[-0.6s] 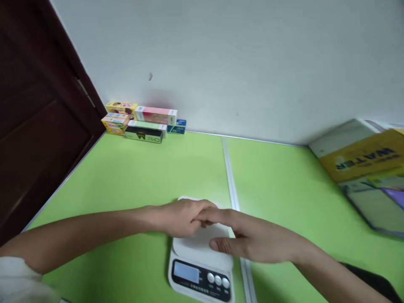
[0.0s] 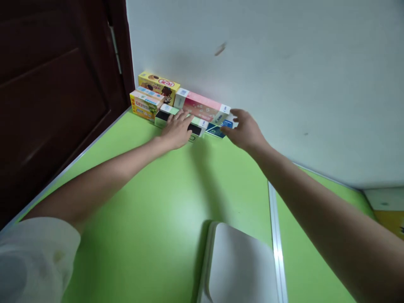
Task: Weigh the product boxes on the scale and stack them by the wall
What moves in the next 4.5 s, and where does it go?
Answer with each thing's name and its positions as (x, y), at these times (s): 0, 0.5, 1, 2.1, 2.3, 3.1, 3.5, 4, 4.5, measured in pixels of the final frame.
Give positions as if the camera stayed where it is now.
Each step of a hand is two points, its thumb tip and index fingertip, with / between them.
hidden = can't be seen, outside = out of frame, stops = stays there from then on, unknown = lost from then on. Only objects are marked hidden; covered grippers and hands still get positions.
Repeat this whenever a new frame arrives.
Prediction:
pink toothpaste box: (202, 107) (204, 109) (276, 244) (310, 290) outside outside outside outside outside
left hand: (188, 132)/(192, 116) (187, 135)/(189, 119) (204, 224)/(204, 186) (289, 293)/(272, 250) outside/(375, 302) outside outside outside outside
right hand: (219, 130)/(226, 113) (217, 121)/(224, 112) (347, 284)/(329, 261) outside outside outside outside outside outside

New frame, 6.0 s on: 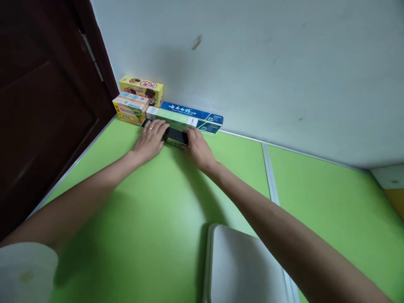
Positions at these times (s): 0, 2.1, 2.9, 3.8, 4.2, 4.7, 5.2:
black and green toothpaste box: (172, 135) hidden outside outside outside stops

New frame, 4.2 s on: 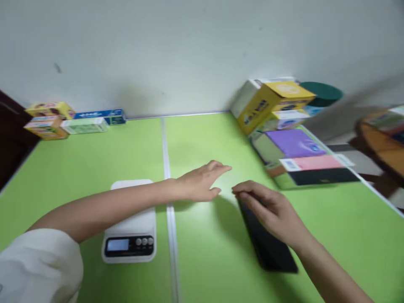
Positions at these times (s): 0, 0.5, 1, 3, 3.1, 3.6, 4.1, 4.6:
light green toothpaste box: (85, 126) (85, 126) (89, 129) (188, 200) (227, 197) (333, 159) (327, 153) (319, 157)
left hand: (218, 191)/(231, 171) (106, 180)/(119, 171) (80, 137)/(85, 125) (153, 214)/(148, 199) (194, 212)/(182, 203) (300, 167)/(294, 159) (300, 164)/(295, 155) (239, 188)/(243, 185)
right hand: (241, 194)/(233, 192) (111, 178)/(103, 175) (101, 134)/(100, 122) (238, 208)/(237, 182) (277, 204)/(275, 179) outside/(392, 154) (376, 146)/(363, 150) (248, 189)/(234, 186)

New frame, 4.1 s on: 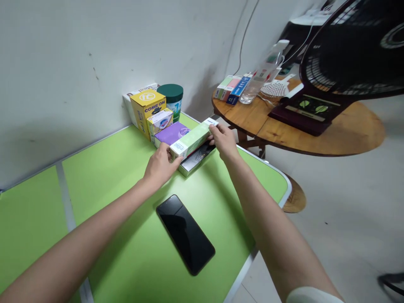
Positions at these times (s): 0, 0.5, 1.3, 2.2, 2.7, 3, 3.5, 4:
left hand: (179, 158)/(173, 154) (138, 216)/(144, 208) outside outside outside outside outside outside
right hand: (207, 124)/(206, 128) (139, 217)/(127, 223) outside outside outside outside/(30, 285) outside/(59, 273) outside/(50, 274)

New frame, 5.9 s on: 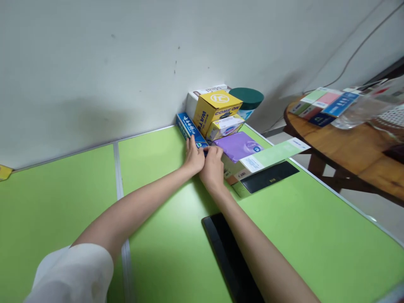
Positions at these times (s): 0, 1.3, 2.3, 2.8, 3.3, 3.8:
left hand: (200, 149)/(193, 135) (30, 273)/(55, 251) outside outside outside/(2, 292) outside
right hand: (202, 155)/(202, 151) (18, 295)/(26, 278) outside outside outside (42, 280)/(59, 228)

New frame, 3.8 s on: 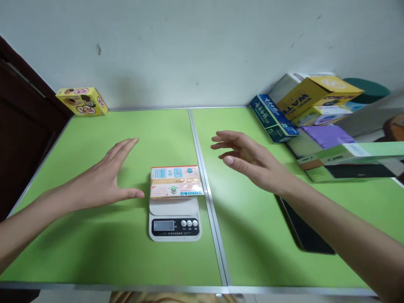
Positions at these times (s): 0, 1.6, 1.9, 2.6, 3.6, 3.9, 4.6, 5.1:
orange soap pack: (176, 183) (265, 106) (257, 95) (252, 106) stops
yellow cream puff box: (82, 101) (82, 101) (82, 101) (82, 101) (90, 106) (92, 107) (145, 166) (157, 182)
left hand: (142, 193)/(136, 141) (284, 110)/(277, 107) unknown
right hand: (220, 160)/(212, 138) (267, 114)/(283, 109) (263, 97)/(275, 97) (253, 116)/(250, 104) (101, 114)/(92, 100) (98, 108)/(93, 101) (165, 155)/(161, 145) (205, 192)/(196, 170)

